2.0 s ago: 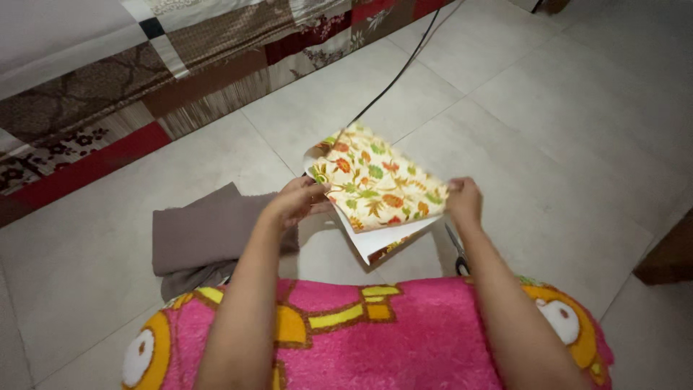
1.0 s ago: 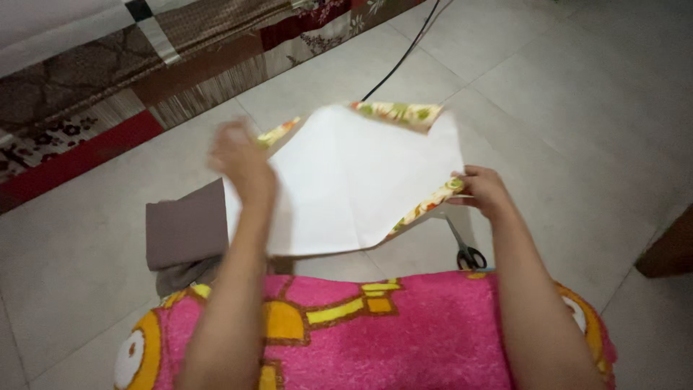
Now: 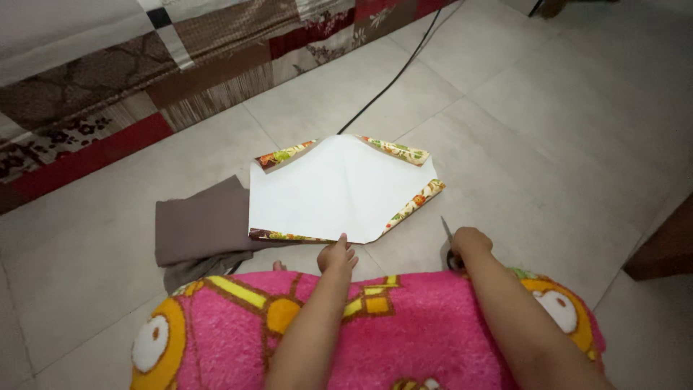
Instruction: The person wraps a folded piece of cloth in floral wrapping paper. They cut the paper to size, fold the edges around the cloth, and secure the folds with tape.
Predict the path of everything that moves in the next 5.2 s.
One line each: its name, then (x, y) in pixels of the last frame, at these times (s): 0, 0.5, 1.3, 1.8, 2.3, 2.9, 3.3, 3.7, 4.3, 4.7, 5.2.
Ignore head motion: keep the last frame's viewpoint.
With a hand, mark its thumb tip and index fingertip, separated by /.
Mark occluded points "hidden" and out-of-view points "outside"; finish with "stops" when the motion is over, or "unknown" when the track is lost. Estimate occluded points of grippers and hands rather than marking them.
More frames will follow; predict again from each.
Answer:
black-handled scissors: (452, 244) (412, 237) (380, 240) (381, 239) stops
left hand: (344, 237)/(346, 243) (361, 226)/(355, 225) (361, 221)/(355, 219) (364, 224)/(356, 221) (363, 225)/(357, 225) (362, 224)/(357, 223) (361, 225)/(355, 224) (363, 229)/(359, 231) stops
right hand: (457, 253)/(460, 247) (411, 243)/(420, 255) (380, 234)/(381, 262) (381, 231)/(382, 260) (380, 232)/(383, 258) (377, 240)/(383, 260) (377, 233)/(382, 258) (375, 229)/(379, 253) (377, 227)/(377, 251) (378, 228)/(379, 250) (374, 236)/(380, 253)

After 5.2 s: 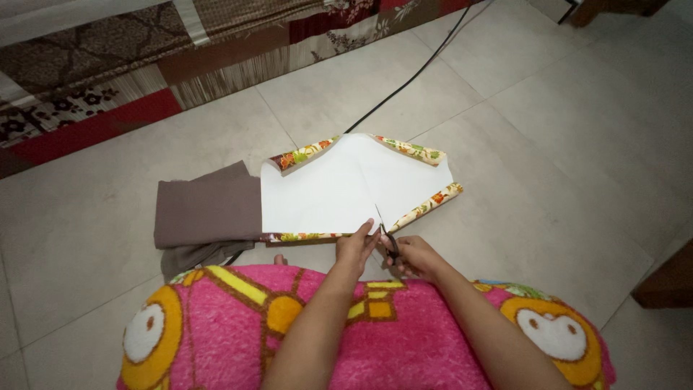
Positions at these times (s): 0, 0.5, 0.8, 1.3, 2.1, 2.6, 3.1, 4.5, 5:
floral wrapping paper sheet: (356, 188) (364, 191) (367, 193) (369, 195) (372, 197) (371, 203) stops
black-handled scissors: (388, 236) (386, 234) (388, 232) (388, 234) (392, 227) (392, 226) (391, 230) (398, 223) (401, 219)
left hand: (370, 225)/(369, 227) (373, 229)/(372, 231) (374, 230)/(373, 232) (376, 234)/(374, 231) (378, 238)/(379, 239) (379, 247)/(377, 245) (378, 248)/(376, 246) (382, 252)/(380, 250) (385, 257)/(380, 254)
right hand: (383, 237)/(386, 255) (389, 228)/(384, 249) (390, 225)/(384, 247) (389, 224)/(383, 248) (394, 218)/(393, 245) (392, 220)/(395, 244) (388, 226)/(386, 245) (395, 219)/(392, 245) (401, 216)/(390, 235)

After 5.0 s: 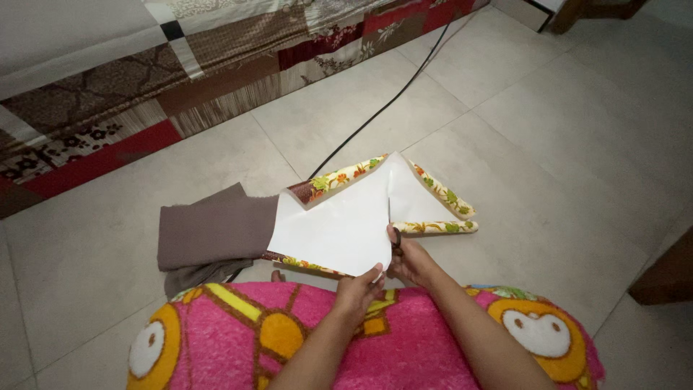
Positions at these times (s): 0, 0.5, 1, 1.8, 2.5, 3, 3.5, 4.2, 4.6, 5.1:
floral wrapping paper sheet: (363, 218) (361, 216) (363, 218) (360, 220) (365, 202) (359, 193) (364, 189) (353, 201) (366, 219) (411, 214)
black-handled scissors: (393, 230) (392, 227) (396, 220) (395, 212) (394, 211) (399, 204) (411, 189) (436, 172) (438, 176) (446, 174)
left hand: (379, 267)/(375, 265) (378, 266)/(376, 265) (381, 270)/(379, 270) (381, 272)/(378, 270) (364, 213)/(340, 185) (374, 194)/(376, 167) (380, 146)/(380, 138) (388, 144)/(380, 139) (407, 179)/(408, 162) (413, 185)/(415, 178)
right hand: (392, 226)/(383, 246) (388, 229)/(388, 247) (392, 221)/(395, 239) (392, 213)/(394, 231) (390, 211)/(393, 224) (395, 203)/(398, 219) (403, 194)/(408, 209) (413, 184)/(437, 176) (445, 185)/(462, 172) (449, 189)/(468, 176)

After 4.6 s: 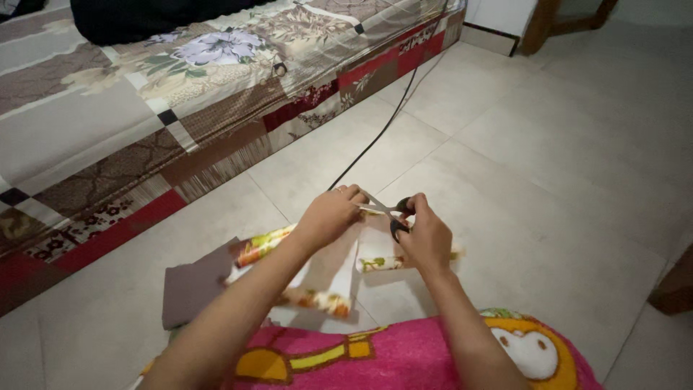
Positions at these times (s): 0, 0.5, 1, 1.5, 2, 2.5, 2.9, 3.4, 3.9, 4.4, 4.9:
floral wrapping paper sheet: (330, 262) (374, 251) (350, 271) (324, 251) (320, 252) (321, 255) (324, 261) (320, 262) stops
black-handled scissors: (390, 212) (399, 209) (402, 204) (379, 254) (373, 250) (370, 250) (370, 247) (366, 248) stops
left hand: (364, 219)/(362, 203) (371, 224)/(372, 217) (365, 217)/(363, 225) (312, 198)/(322, 200) (320, 206)/(324, 197) (328, 220)/(324, 195) (338, 227)/(337, 200) (333, 233)/(332, 203) (337, 236)/(334, 187) (340, 243)/(328, 184) (337, 238)/(328, 187)
right hand: (399, 220)/(411, 206) (405, 223)/(420, 208) (405, 218)/(418, 204) (374, 268)/(394, 276) (367, 262)/(388, 268) (363, 260)/(381, 272) (364, 254)/(375, 272) (362, 254)/(370, 272) (356, 252)/(365, 272) (360, 253)/(369, 268) (357, 257)/(364, 271)

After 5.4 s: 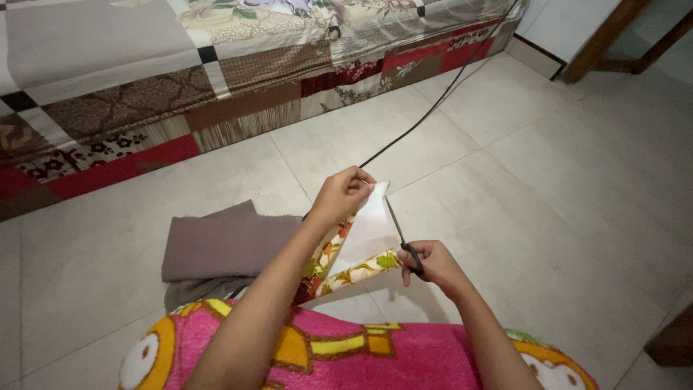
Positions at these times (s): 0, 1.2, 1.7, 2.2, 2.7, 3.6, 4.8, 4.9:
floral wrapping paper sheet: (355, 245) (359, 247) (355, 248) (318, 209) (308, 200) (325, 192) (390, 240) (390, 241)
black-handled scissors: (403, 242) (403, 236) (405, 239) (455, 258) (453, 282) (460, 293) stops
rolled floral paper offcut: hidden hidden hidden (350, 224) (350, 224) (511, 227) (539, 302) (539, 302)
left hand: (371, 187)/(369, 185) (387, 202)/(382, 175) (382, 203)/(383, 194) (300, 150)/(301, 146) (275, 141)/(275, 138) (277, 158)/(284, 156) (356, 231)/(356, 217) (346, 232)/(344, 220)
right hand: (397, 250)/(399, 263) (397, 242)/(397, 263) (399, 242)/(397, 258) (453, 270)/(465, 274) (468, 277)/(475, 277) (489, 262)/(496, 243) (424, 251)/(431, 244) (430, 258)/(433, 250)

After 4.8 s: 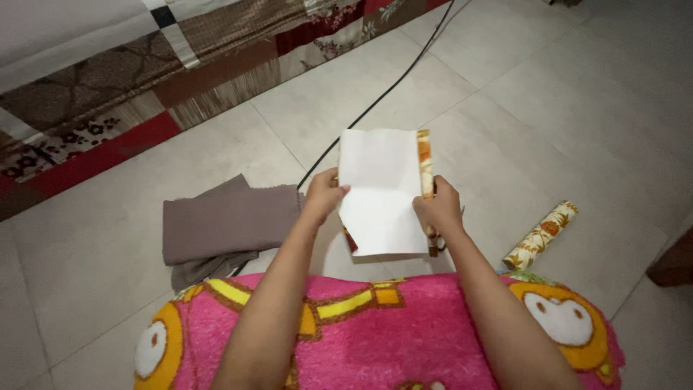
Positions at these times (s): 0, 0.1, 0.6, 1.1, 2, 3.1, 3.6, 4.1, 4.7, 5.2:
floral wrapping paper sheet: (386, 193) (386, 194) (376, 220) (374, 221) (374, 217) (384, 217) (387, 218) (389, 225) (388, 220) (383, 218)
folded mauve cloth: (231, 224) (231, 224) (231, 224) (231, 224) (231, 224) (234, 222) (245, 215) (359, 113) (355, 204) (377, 199)
left hand: (349, 188)/(348, 173) (340, 190)/(337, 179) (320, 217)/(323, 186) (333, 237)/(322, 206) (346, 241)/(331, 209) (269, 233)/(260, 209) (248, 201)/(243, 201) (324, 114)/(343, 113) (334, 212)/(335, 215) (380, 225)/(375, 190)
right hand: (420, 199)/(427, 191) (428, 205)/(430, 197) (429, 222)/(440, 212) (420, 224)/(428, 210) (347, 253)/(391, 206) (344, 253)/(385, 207) (345, 254)/(386, 208) (349, 251)/(390, 207) (348, 251)/(386, 219) (358, 246)/(385, 217)

